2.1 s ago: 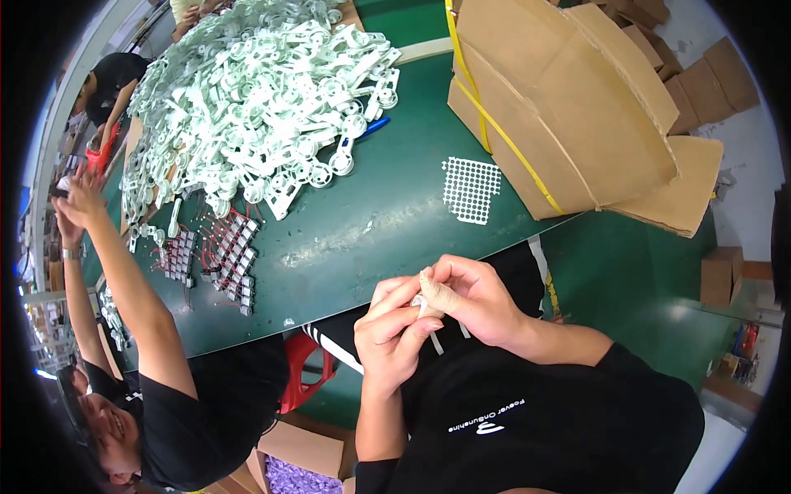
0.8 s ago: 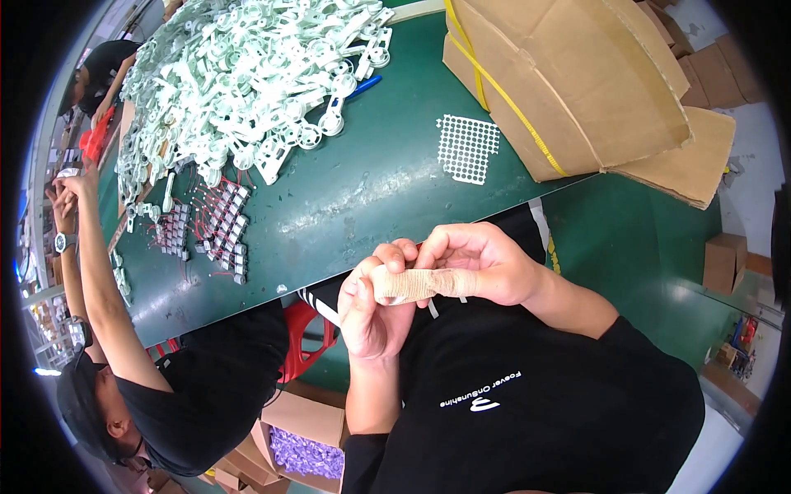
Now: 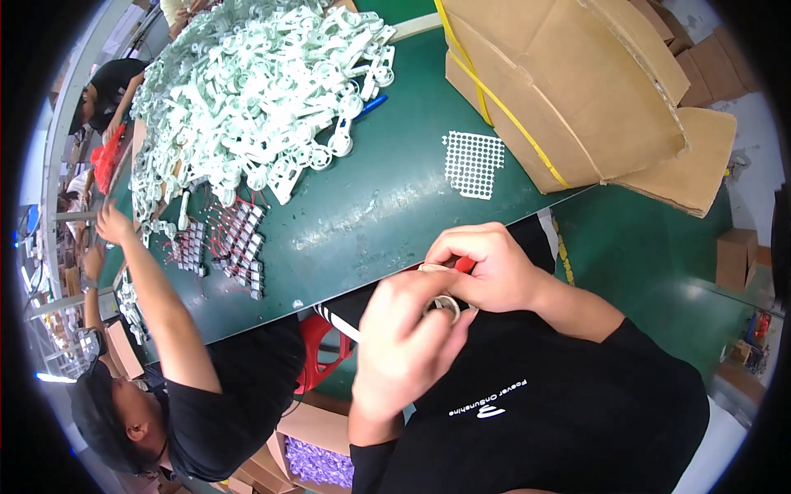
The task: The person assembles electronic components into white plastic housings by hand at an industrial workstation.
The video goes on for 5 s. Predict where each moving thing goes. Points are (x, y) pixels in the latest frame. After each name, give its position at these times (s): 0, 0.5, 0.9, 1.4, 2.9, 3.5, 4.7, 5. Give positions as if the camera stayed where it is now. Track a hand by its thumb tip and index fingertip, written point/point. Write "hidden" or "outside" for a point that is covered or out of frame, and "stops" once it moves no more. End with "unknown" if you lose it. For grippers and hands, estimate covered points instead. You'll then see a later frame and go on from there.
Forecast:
bandage tape roll with white core: (442, 309) (407, 248) (412, 212) hidden (367, 236) (396, 237) (420, 255) (404, 208)
left hand: (466, 316)/(447, 316) (351, 253)/(372, 244) (428, 227)/(392, 171) (410, 218)/(401, 214) (377, 249)/(358, 223) (398, 244)/(386, 217) (355, 213)/(363, 218) (382, 211)/(381, 215)
right hand: (434, 275)/(435, 265) (429, 218)/(424, 203) (433, 199)/(425, 172) (429, 203)/(443, 202) (416, 219)/(409, 218) (416, 234)/(403, 219) (442, 264)/(435, 256) (473, 236)/(459, 195)

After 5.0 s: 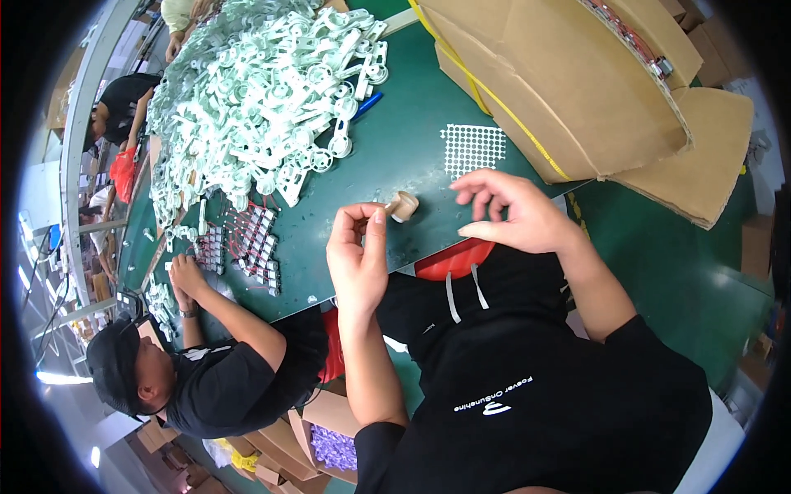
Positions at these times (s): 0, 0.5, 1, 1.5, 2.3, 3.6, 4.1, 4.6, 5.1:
bandage tape roll with white core: (403, 206) (424, 228) (418, 235) (414, 236) (425, 261) (412, 265) (427, 235) (417, 246) (389, 219)
left hand: (381, 211)/(381, 214) (422, 244)/(423, 236) (416, 247)/(417, 237) (431, 266)/(408, 238) (434, 267)/(433, 241) (396, 230)/(404, 208) (412, 253)/(414, 217) (418, 245)/(427, 220) (377, 219)/(385, 193)
right hand: (474, 232)/(458, 190) (426, 201)/(433, 236) (422, 211)/(431, 246) (421, 229)/(420, 244) (433, 230)/(420, 224) (440, 272)/(439, 267) (449, 239)/(437, 256) (445, 249)/(443, 265) (449, 254)/(445, 273)

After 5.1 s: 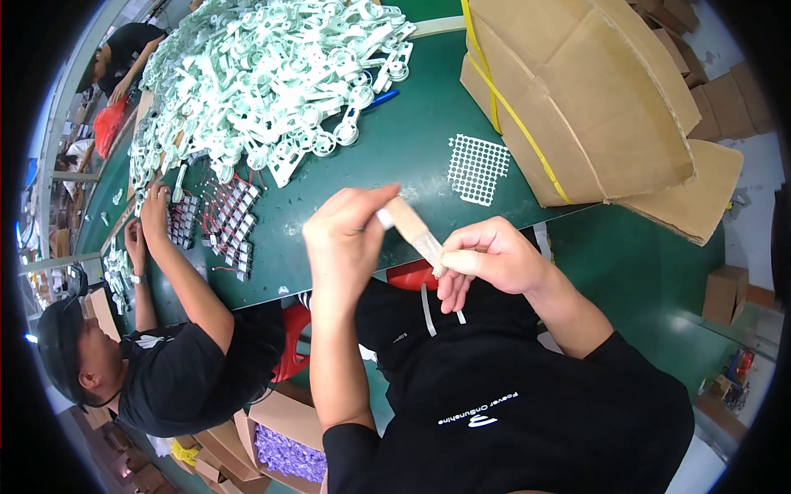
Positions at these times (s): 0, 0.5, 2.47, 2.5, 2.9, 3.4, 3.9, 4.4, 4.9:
bandage tape roll with white core: (392, 215) (431, 260) (371, 222) (370, 226) (382, 238) (388, 245) (385, 288) (368, 290) (405, 304)
beige bandage strip: (420, 237) (439, 238) (403, 219) (403, 222) (406, 225) (409, 228) (417, 270) (404, 264) (429, 282)
left hand: (378, 213)/(393, 188) (457, 248)/(404, 160) (379, 212)/(379, 203) (380, 215)/(380, 204) (372, 227)/(378, 216) (393, 233)/(392, 223) (417, 269)/(386, 242) (387, 261)/(378, 238) (424, 292)/(427, 276)
right hand: (450, 258)/(441, 277) (454, 236)/(419, 215) (423, 237)/(420, 257) (424, 237)/(420, 257) (423, 241)/(411, 258) (441, 233)/(415, 254) (443, 257)/(402, 240) (438, 283)/(423, 293) (438, 267)/(410, 258)

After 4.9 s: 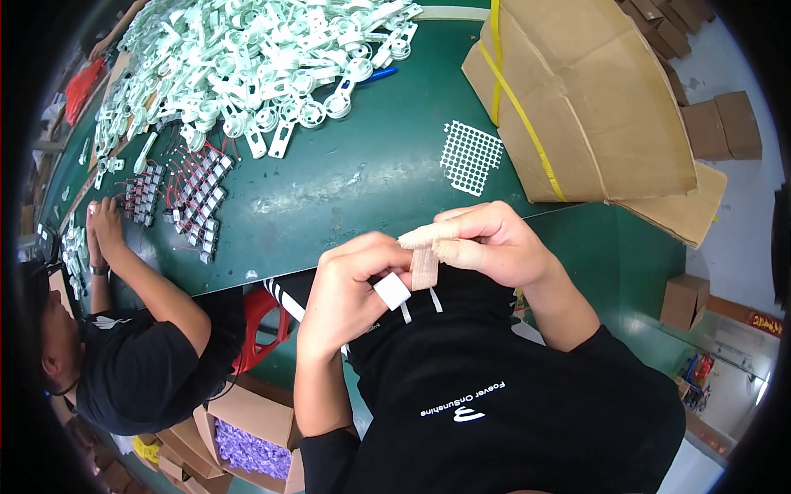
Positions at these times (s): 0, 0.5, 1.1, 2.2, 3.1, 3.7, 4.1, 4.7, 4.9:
bandage tape roll with white core: (392, 291) (394, 294) (391, 327) (381, 234) (351, 213) (392, 233) (364, 229) (396, 238) (386, 239)
beige bandage strip: (424, 268) (412, 270) (411, 315) (398, 204) (366, 189) (413, 211) (440, 211) (433, 218) (427, 219)
left hand: (413, 279)/(418, 261) (437, 263)/(428, 250) (410, 321)/(423, 316) (402, 202)/(395, 187) (365, 185)/(363, 182) (408, 209)/(398, 199) (385, 202)/(375, 195) (408, 216)/(413, 199) (395, 217)/(404, 200)
right hand: (440, 251)/(408, 241) (432, 249)/(402, 262) (444, 330)/(432, 324) (505, 162)/(443, 175) (461, 164)/(448, 183) (432, 214)/(433, 166) (465, 202)/(434, 169) (460, 216)/(424, 188) (463, 215)/(430, 190)

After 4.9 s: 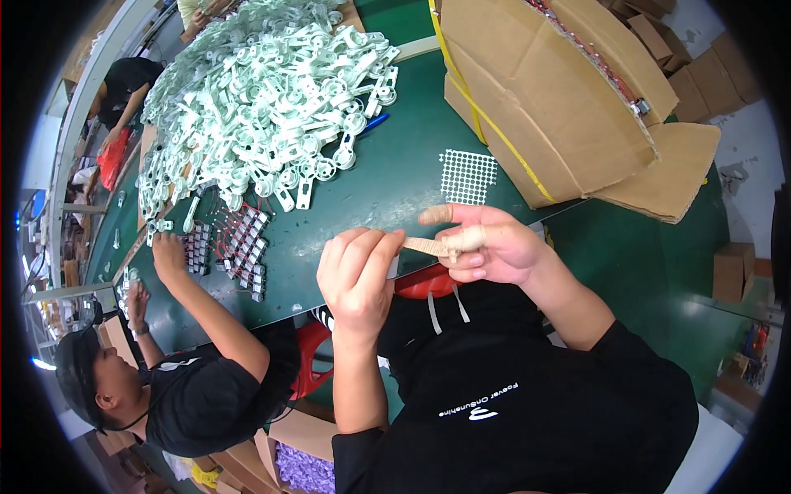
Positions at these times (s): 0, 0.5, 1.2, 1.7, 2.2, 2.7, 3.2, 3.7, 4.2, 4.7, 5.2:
bandage tape roll with white core: (392, 267) (375, 270) (391, 265) (393, 269) (402, 265) (414, 281) (383, 273) (404, 307) (402, 311) (410, 314) (413, 316)
beige bandage strip: (424, 246) (399, 243) (417, 240) (421, 250) (424, 228) (428, 245) (408, 235) (428, 257) (426, 259) (428, 267) (429, 275)
left hand: (398, 248)/(399, 234) (389, 241)/(388, 229) (393, 249)/(400, 228) (400, 254)/(408, 233) (405, 243)/(410, 226) (433, 254)/(432, 249) (407, 245)/(408, 255) (429, 281)/(428, 273) (427, 282)/(426, 275) (429, 292)/(426, 285) (432, 291)/(432, 287)
right hand: (455, 237)/(425, 220) (447, 217)/(420, 203) (433, 244)/(423, 214) (435, 267)/(416, 231) (437, 230)/(431, 193) (435, 216)/(428, 173) (443, 261)/(433, 216) (438, 242)/(437, 183) (439, 274)/(443, 235) (444, 278)/(413, 251) (444, 280)/(420, 248)

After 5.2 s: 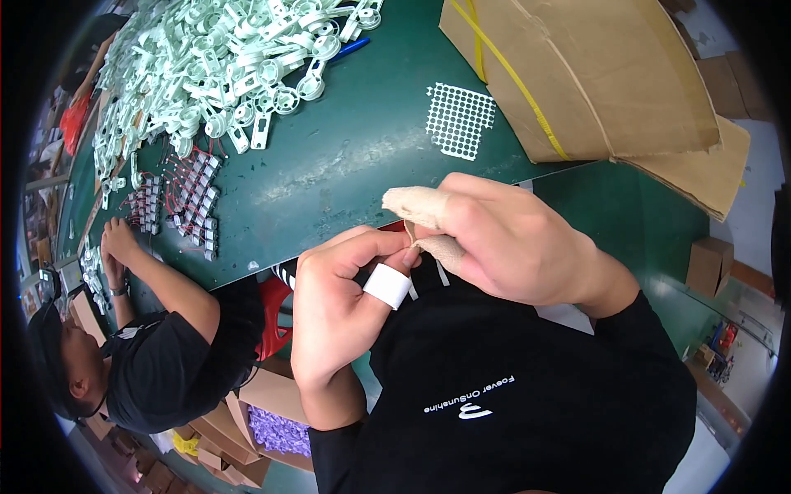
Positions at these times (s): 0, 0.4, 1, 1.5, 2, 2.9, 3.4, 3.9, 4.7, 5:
bandage tape roll with white core: (388, 285) (388, 285) (355, 259) (383, 228) (414, 247) (384, 220) (374, 273) hidden hidden hidden
beige bandage strip: (410, 232) (399, 220) (384, 204) (372, 119) (372, 119) (372, 119) (372, 119) (372, 119) (390, 179) (391, 183)
left hand: (413, 254)/(414, 247) (408, 260)/(409, 255) (375, 226)/(376, 216) (404, 195)/(400, 183) (425, 219)/(427, 195) (394, 229)/(380, 198) (355, 271)/(359, 258) (277, 152)/(260, 136) (377, 173)/(374, 157) (378, 182)/(368, 160)
right hand: (430, 240)/(404, 199) (430, 249)/(395, 223) (436, 215)/(432, 143) (423, 192)/(418, 151) (434, 190)/(417, 178) (392, 223)/(386, 188) (439, 196)/(438, 186) (450, 170)/(449, 155) (413, 195)/(401, 132) (414, 197)/(407, 138)

